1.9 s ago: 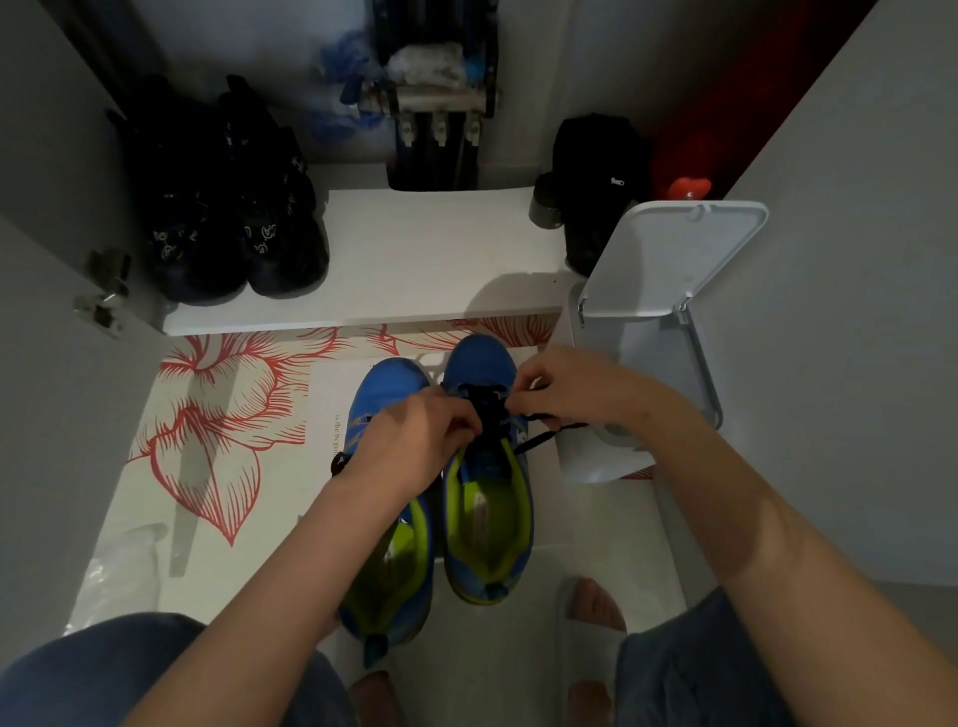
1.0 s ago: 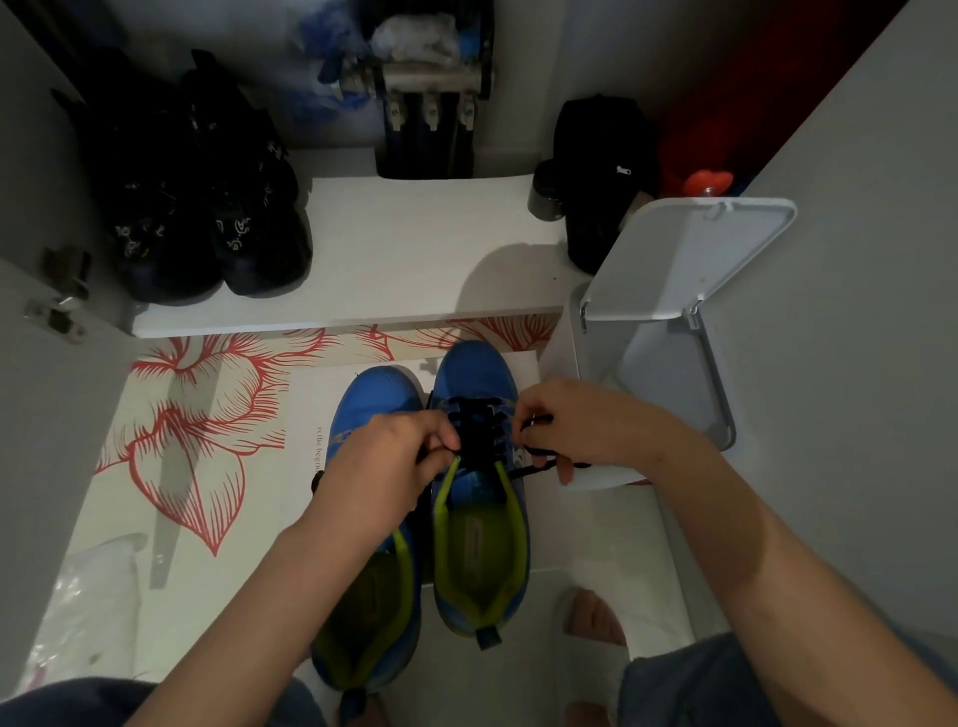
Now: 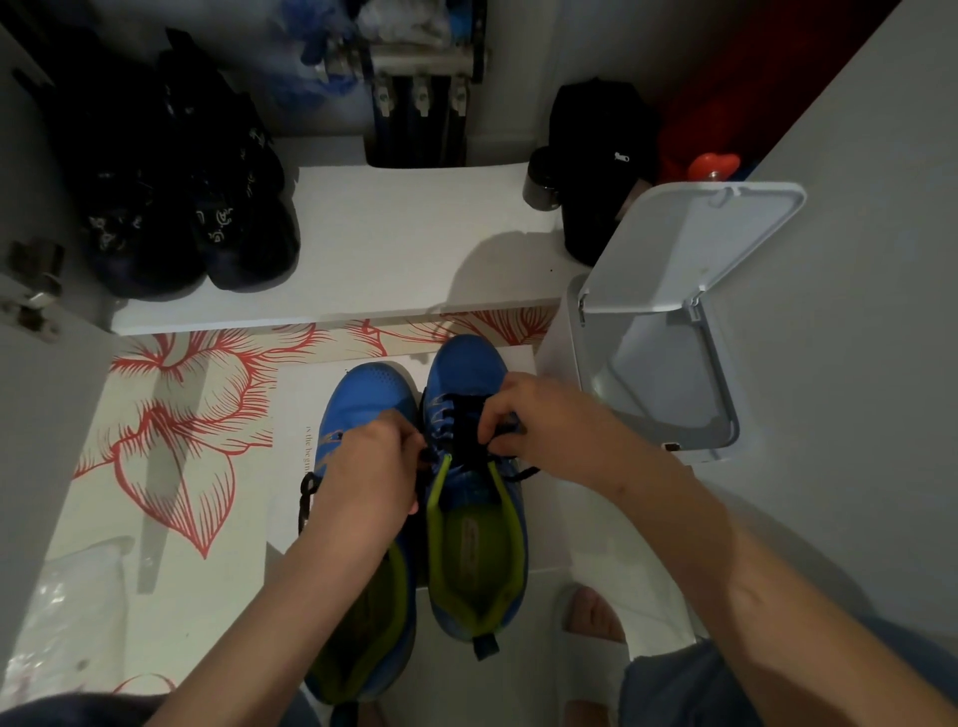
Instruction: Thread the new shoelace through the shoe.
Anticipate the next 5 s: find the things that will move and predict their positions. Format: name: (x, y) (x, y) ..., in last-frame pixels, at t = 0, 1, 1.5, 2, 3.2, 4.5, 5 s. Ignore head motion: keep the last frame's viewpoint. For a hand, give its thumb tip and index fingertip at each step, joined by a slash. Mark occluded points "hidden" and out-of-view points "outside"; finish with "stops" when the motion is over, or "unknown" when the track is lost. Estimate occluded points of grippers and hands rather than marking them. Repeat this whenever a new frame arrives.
left hand: (412, 431)/(415, 438) (435, 437)/(439, 435) (434, 422)/(450, 414) (423, 420)/(434, 420) (444, 415)/(447, 413) (459, 418)/(449, 416) (452, 402)/(446, 409)
right hand: (482, 444)/(473, 436) (483, 438)/(491, 437) (484, 410)/(494, 407) (496, 407)/(503, 415) (512, 414)/(489, 406) (502, 389)/(491, 392) (484, 407)/(473, 398)

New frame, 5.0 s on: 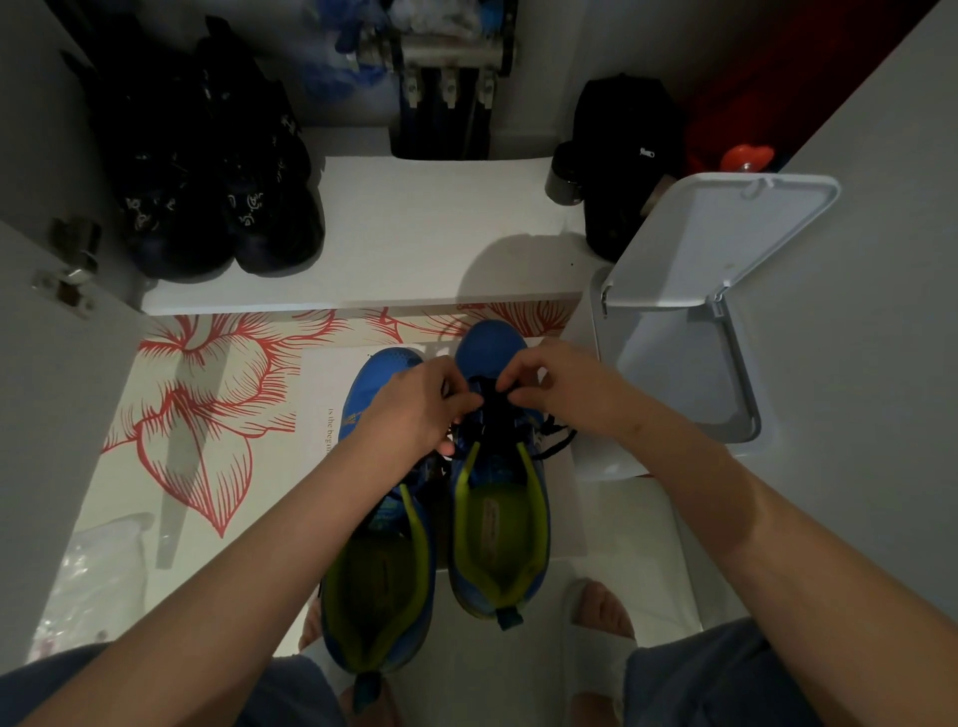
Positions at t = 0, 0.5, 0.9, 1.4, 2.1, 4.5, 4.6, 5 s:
left hand: (475, 387)/(469, 394) (443, 379)/(439, 378) (461, 367)/(469, 371) (457, 362)/(472, 368) (471, 381)/(471, 378) unknown
right hand: (506, 393)/(496, 384) (518, 379)/(518, 384) (514, 369)/(518, 375) (514, 368)/(513, 381) (519, 372)/(522, 366) (511, 372)/(509, 376) (523, 368)/(516, 369) (515, 383)/(519, 375)

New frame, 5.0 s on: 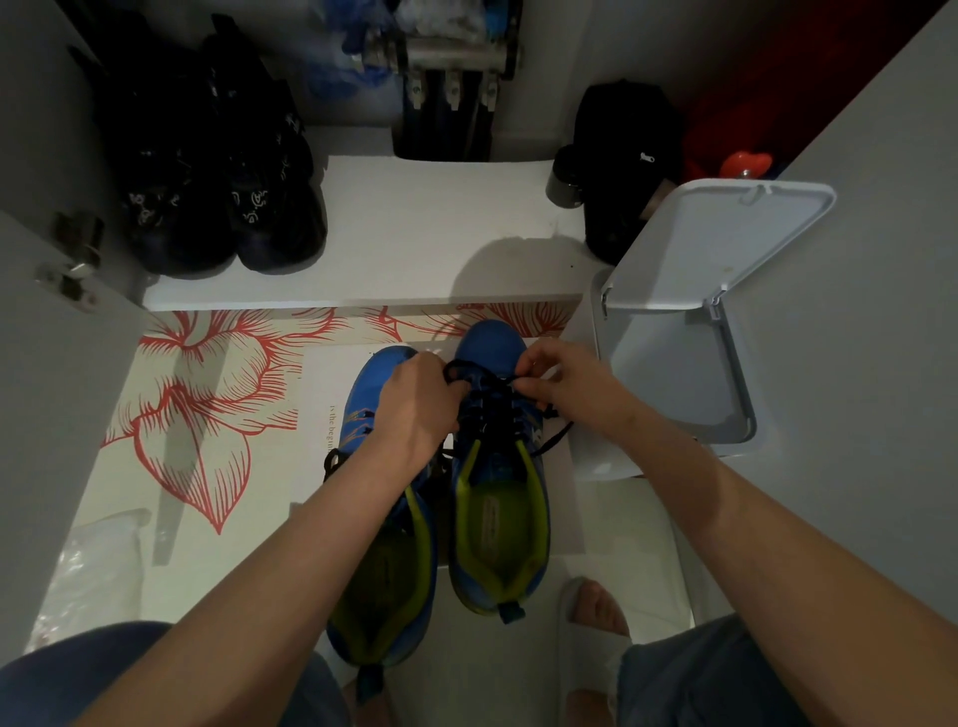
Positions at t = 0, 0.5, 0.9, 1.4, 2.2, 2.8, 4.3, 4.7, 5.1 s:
left hand: (461, 378)/(448, 390) (465, 376)/(456, 385) (467, 374)/(459, 369) (460, 375)/(444, 363) (462, 382)/(475, 383) (465, 382)/(471, 366) (454, 373)/(468, 362) (452, 378)/(468, 348) (480, 394)/(481, 384)
right hand: (516, 383)/(520, 375) (489, 366)/(493, 366) (519, 385)/(518, 373) (515, 352)/(514, 353) (542, 366)/(541, 372) (526, 394)/(526, 392) (524, 384)/(526, 379) (533, 386)/(535, 380) (541, 398)/(536, 389)

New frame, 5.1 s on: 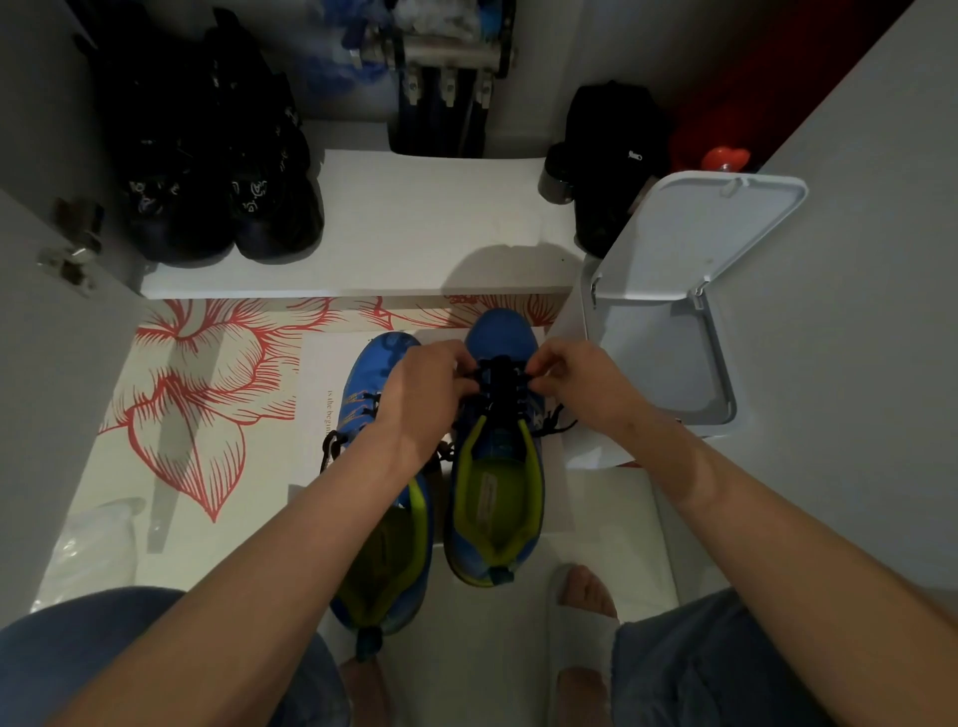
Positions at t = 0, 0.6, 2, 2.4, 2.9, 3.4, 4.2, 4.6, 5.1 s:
left hand: (474, 377)/(476, 368) (462, 352)/(469, 352) (460, 369)/(463, 363) (453, 363)/(457, 355) (458, 380)/(466, 390) (462, 378)/(472, 382) (442, 373)/(466, 354) (455, 368)/(470, 359) (451, 389)/(471, 373)
right hand: (533, 382)/(529, 374) (526, 374)/(520, 368) (521, 392)/(520, 381) (505, 357)/(505, 357) (542, 385)/(551, 369) (521, 396)/(517, 393) (520, 388)/(517, 388) (513, 374)/(510, 380) (540, 417)/(534, 403)

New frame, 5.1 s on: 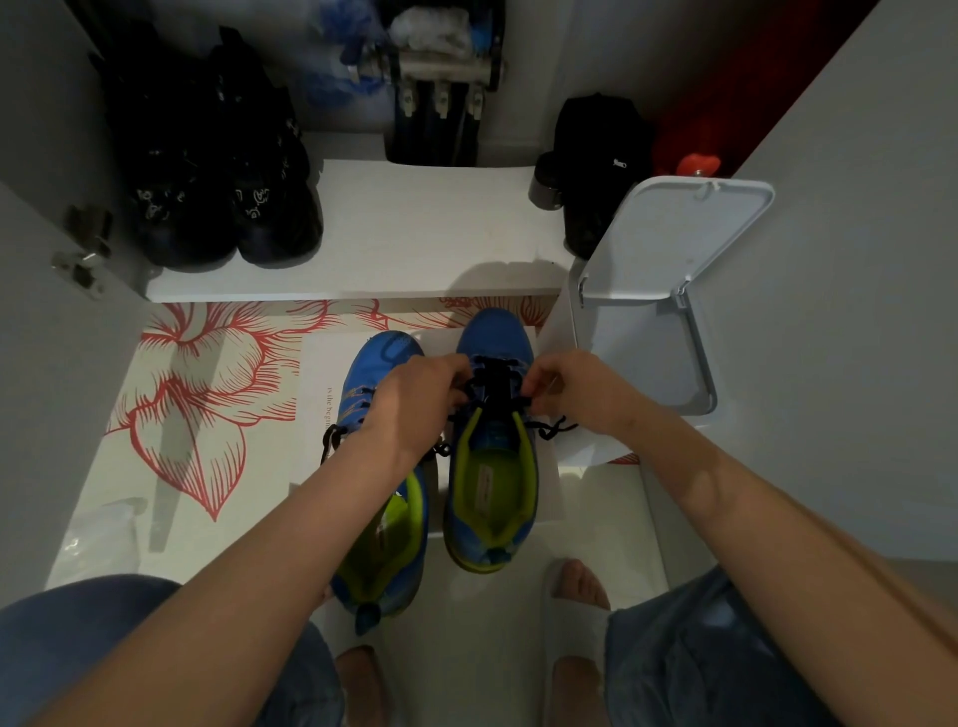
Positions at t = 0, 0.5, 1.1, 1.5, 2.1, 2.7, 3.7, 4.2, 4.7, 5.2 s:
left hand: (445, 384)/(465, 368) (451, 361)/(462, 351) (465, 377)/(464, 377) (469, 392)/(461, 401) (444, 393)/(469, 389) (465, 395)/(471, 385) (454, 381)/(459, 378) (451, 384)/(455, 381) (424, 362)/(408, 393) (420, 301)/(403, 341)
right hand: (530, 409)/(525, 396) (523, 400)/(520, 393) (522, 394)/(519, 391) (532, 416)/(526, 408) (516, 391)/(516, 391) (534, 416)/(527, 402) (552, 378)/(538, 376) (525, 395)/(529, 395) (575, 419)/(587, 432) (568, 418)/(578, 427)

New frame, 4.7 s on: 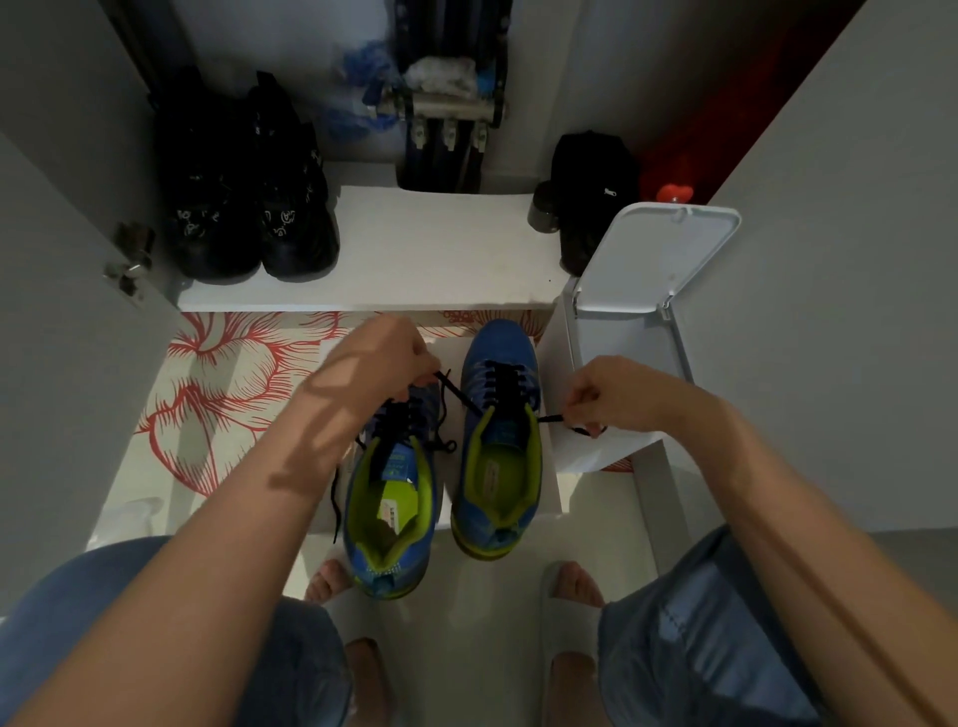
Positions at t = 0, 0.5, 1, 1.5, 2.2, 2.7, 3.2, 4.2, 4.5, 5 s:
black shoelace: (504, 393) (510, 394) (510, 386) (511, 365) (513, 381) (505, 395) stops
left hand: (435, 360)/(421, 387) (435, 304)/(420, 337) (472, 189)/(484, 119) (530, 126)/(517, 34) (480, 254)/(470, 210) (475, 332)/(481, 331) (500, 411)/(489, 371) (497, 379)/(499, 384) (482, 373)/(485, 383) (506, 374)/(498, 380)
right hand: (568, 414)/(579, 426) (563, 413)/(571, 422) (559, 267)/(547, 231) (526, 259)/(601, 152) (550, 299)/(549, 265) (504, 426)/(496, 392) (530, 402)/(525, 371) (542, 374)/(540, 359) (536, 387)/(529, 375) (535, 372)/(524, 370)

